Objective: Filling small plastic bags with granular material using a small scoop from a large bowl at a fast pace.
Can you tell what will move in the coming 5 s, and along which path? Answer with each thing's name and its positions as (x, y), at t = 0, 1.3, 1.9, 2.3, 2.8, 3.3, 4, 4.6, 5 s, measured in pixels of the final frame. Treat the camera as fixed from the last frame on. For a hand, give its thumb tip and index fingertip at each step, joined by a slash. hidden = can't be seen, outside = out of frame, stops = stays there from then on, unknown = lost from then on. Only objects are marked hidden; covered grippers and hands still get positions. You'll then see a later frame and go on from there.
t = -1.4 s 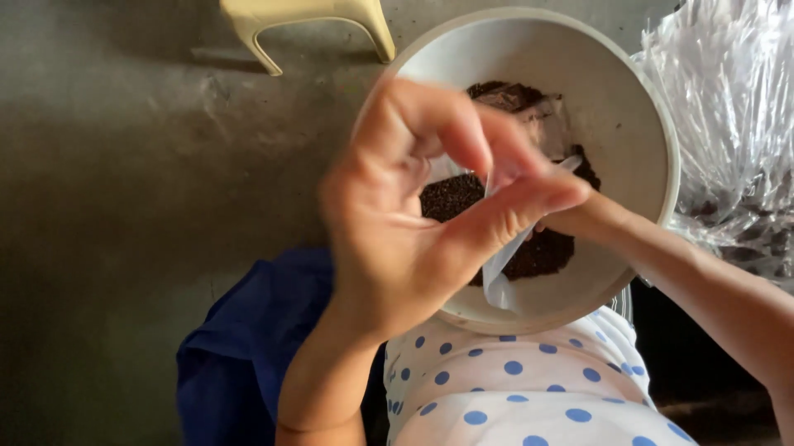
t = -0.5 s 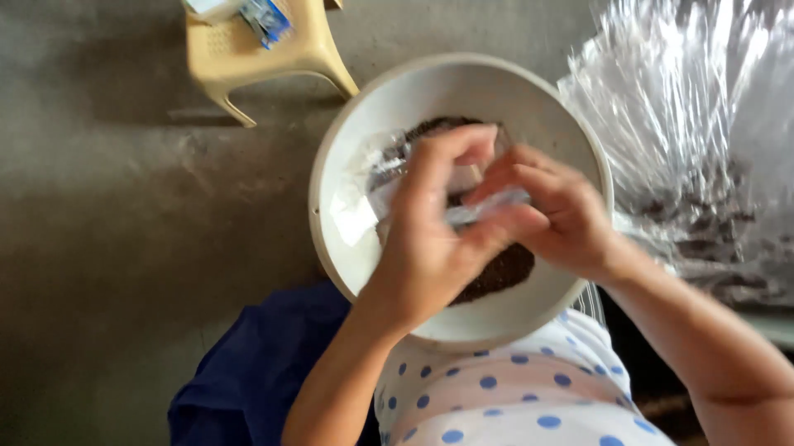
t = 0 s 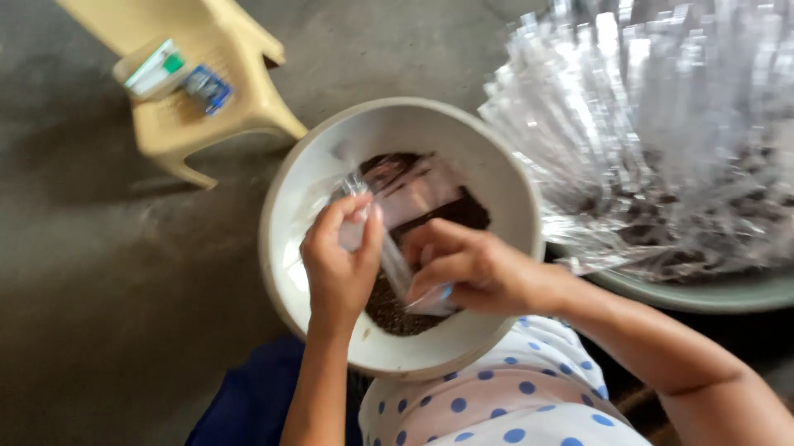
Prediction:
small blue scoop: (445, 292) (497, 258) (613, 169) (538, 191) (434, 220) (492, 166) (549, 150) (469, 292) (463, 200)
small clear plastic bag: (391, 258) (382, 198) hidden hidden hidden hidden hidden hidden hidden
small clear plastic bag: hidden hidden (430, 183) (359, 237) (368, 276) (407, 237) (447, 182) (409, 245) (420, 213)
left hand: (374, 217)/(372, 203) (281, 141)/(283, 139) (429, 183)/(429, 184) (394, 228)/(388, 211) (390, 282)/(360, 276) (420, 245)/(398, 231) (390, 214)/(403, 207) (404, 211)/(405, 189) (403, 209)/(406, 206)
right hand: (432, 284)/(414, 289) (482, 243)/(476, 244) (635, 129)/(604, 156) (406, 222)/(398, 212) (430, 215)/(428, 235) (479, 170)/(473, 177) (515, 170)/(518, 177) (453, 286)/(438, 262) (435, 213)/(439, 208)

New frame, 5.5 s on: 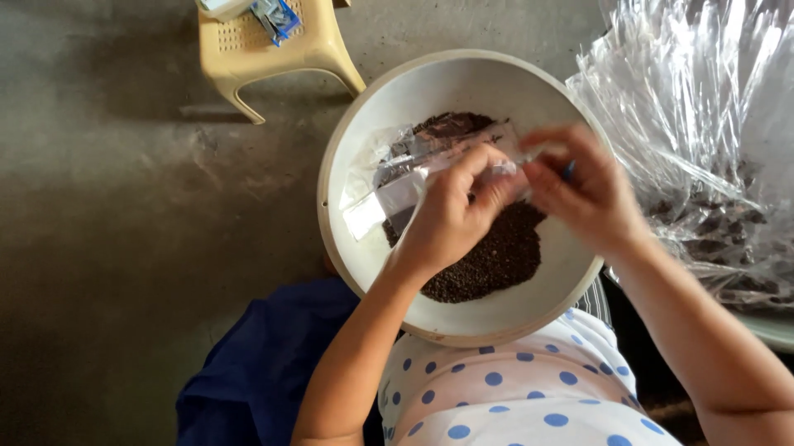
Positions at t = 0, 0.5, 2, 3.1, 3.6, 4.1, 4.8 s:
small blue scoop: (567, 170) (724, 164) hidden hidden (511, 249) (523, 183) (544, 230)
small clear plastic bag: (511, 171) (627, 107) hidden hidden hidden hidden hidden
small clear plastic bag: hidden hidden (438, 219) (547, 170) (456, 198) (482, 188) (427, 155)
left hand: (521, 179)/(516, 170) (487, 64)/(497, 60) (515, 236)/(476, 202) (555, 215)/(538, 142) (446, 169)/(459, 132) (478, 189)/(480, 177) (357, 92)/(369, 95)
right hand: (526, 169)/(523, 164) (690, 151)/(696, 143) (514, 178)/(509, 177) (537, 176)/(531, 165) (528, 217)/(481, 190) (490, 193)/(493, 183) (512, 223)/(511, 223)

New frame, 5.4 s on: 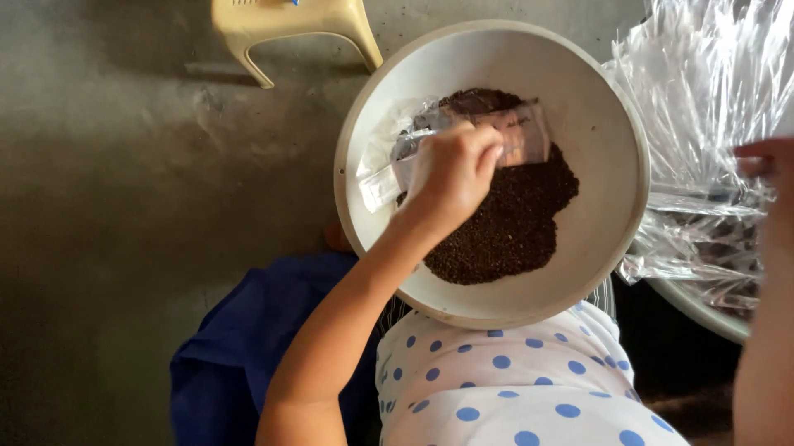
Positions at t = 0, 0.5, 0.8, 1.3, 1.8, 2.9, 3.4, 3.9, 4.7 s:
small blue scoop: (513, 213) (473, 201) (462, 216) (613, 159) hidden (550, 218) (548, 256) hidden hidden
small clear plastic bag: (509, 136) (541, 175) (488, 192) (518, 229) (527, 175) (491, 222) (450, 171) hidden hidden
small clear plastic bag: hidden hidden hidden hidden hidden hidden hidden (491, 136) (533, 212)
left hand: (490, 150)/(494, 152) (551, 186)/(533, 161) (542, 210)/(478, 181) (550, 237)/(530, 190) (570, 198)/(556, 138) (498, 226)/(492, 223) (383, 93)/(388, 92) (465, 124)/(461, 130) (582, 224)/(531, 197)
right hand: (778, 152)/(743, 162) (524, 190)/(515, 166) (515, 178)/(512, 175) (658, 105)/(620, 113) (547, 146)/(554, 142) (509, 231)/(517, 245) (522, 238)/(518, 240) (757, 158)/(745, 161) (530, 178)/(520, 163)

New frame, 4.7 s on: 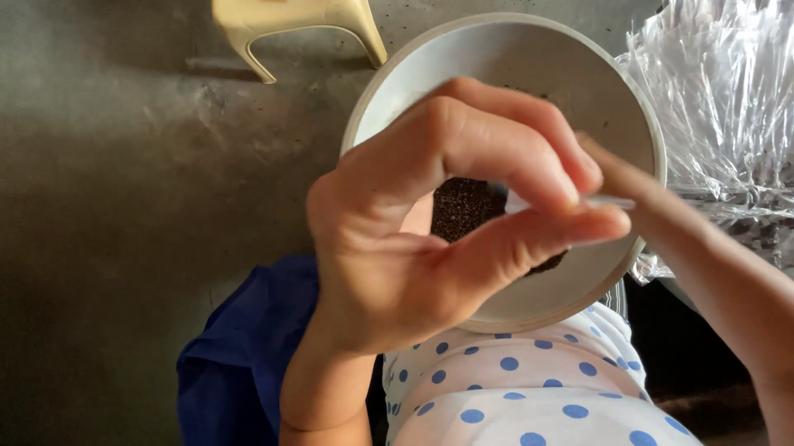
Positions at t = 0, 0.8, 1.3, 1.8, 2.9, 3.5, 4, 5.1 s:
small blue scoop: hidden hidden hidden (569, 136) (750, 181) (590, 170) hidden (742, 92)
small clear plastic bag: (546, 202) (514, 137) (589, 140) (545, 179) hidden hidden hidden hidden
small clear plastic bag: hidden hidden hidden hidden hidden (549, 132) (483, 207) (593, 134)
left hand: (598, 214)/(544, 186) (576, 136)/(534, 99) (521, 166)/(523, 173) (529, 174)/(563, 180) (553, 76)/(550, 94) (554, 132)/(558, 119) (540, 218)/(474, 194) (531, 163)/(538, 163)
right hand: (537, 168)/(527, 153) (510, 216)/(502, 198) (690, 104)/(680, 119) (551, 136)/(553, 140) (712, 160)/(714, 165) (611, 142)/(594, 118) (513, 205)/(501, 199) (676, 97)/(674, 114)

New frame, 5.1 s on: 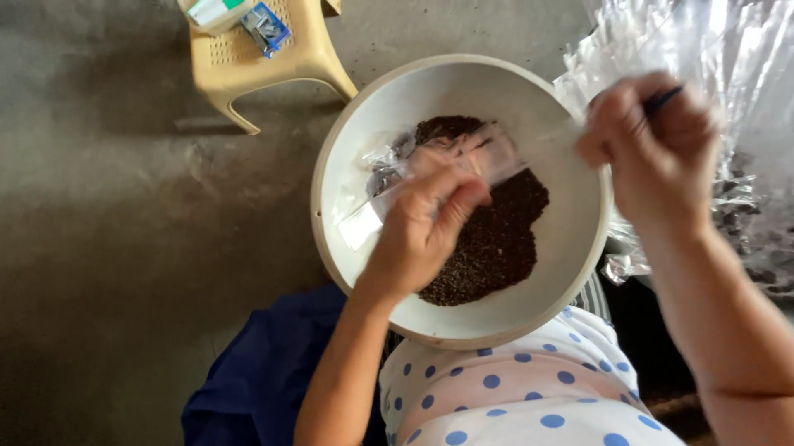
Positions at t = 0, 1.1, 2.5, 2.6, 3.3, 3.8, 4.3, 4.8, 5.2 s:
small blue scoop: (660, 102) (554, 175) (673, 168) (559, 186) (516, 172) (520, 200) (532, 235) (528, 136) (544, 169)
small clear plastic bag: (533, 151) (505, 206) hidden hidden hidden hidden hidden hidden hidden
small clear plastic bag: hidden hidden (501, 154) (499, 161) (466, 248) (494, 202) (468, 191) (508, 144) (498, 186)
left hand: (479, 184)/(487, 182) (508, 212)/(497, 196) (504, 157)/(499, 158) (507, 159)/(505, 152) (493, 262)/(463, 249) (530, 222)/(506, 142) (452, 187)/(465, 161) (482, 199)/(503, 196) (491, 201)/(490, 191)
right hand: (605, 111)/(606, 126) (505, 192)/(506, 164) (690, 127)/(661, 150) (572, 158)/(557, 144) (510, 145)/(504, 174) (508, 216)/(520, 210) (511, 221)/(496, 218) (501, 152)/(504, 151) (494, 191)/(497, 187)

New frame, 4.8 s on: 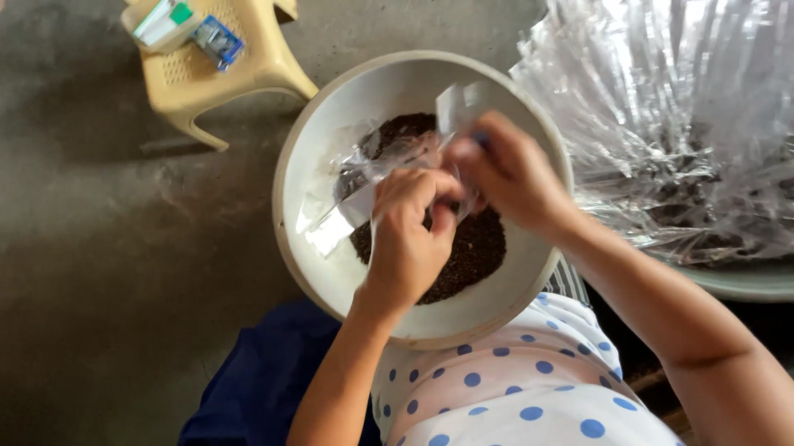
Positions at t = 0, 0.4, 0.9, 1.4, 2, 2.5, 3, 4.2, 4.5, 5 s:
small blue scoop: (479, 139) (499, 169) (490, 240) (591, 126) (637, 127) (683, 127) hidden hidden hidden (611, 66)
small clear plastic bag: (459, 149) (455, 191) (379, 195) hidden hidden hidden hidden hidden hidden hidden
small clear plastic bag: hidden hidden hidden hidden hidden (424, 154) (435, 192) (356, 235) (355, 258) (438, 256)
left hand: (441, 205)/(459, 201) (447, 206)/(445, 196) (301, 152)/(303, 158) (399, 177)/(391, 155) (403, 175)/(404, 160) (464, 172)/(467, 166) (446, 183)/(447, 168) (392, 203)/(339, 172) (383, 198)/(320, 180) (449, 208)/(458, 196)
right hand: (454, 157)/(459, 155) (453, 195)/(457, 191) (467, 234)/(464, 231) (555, 142)/(591, 85) (593, 175)/(617, 135) (643, 131)/(655, 112) (441, 205)/(430, 181) (464, 213)/(457, 211) (446, 230)/(426, 223) (546, 91)/(550, 95)

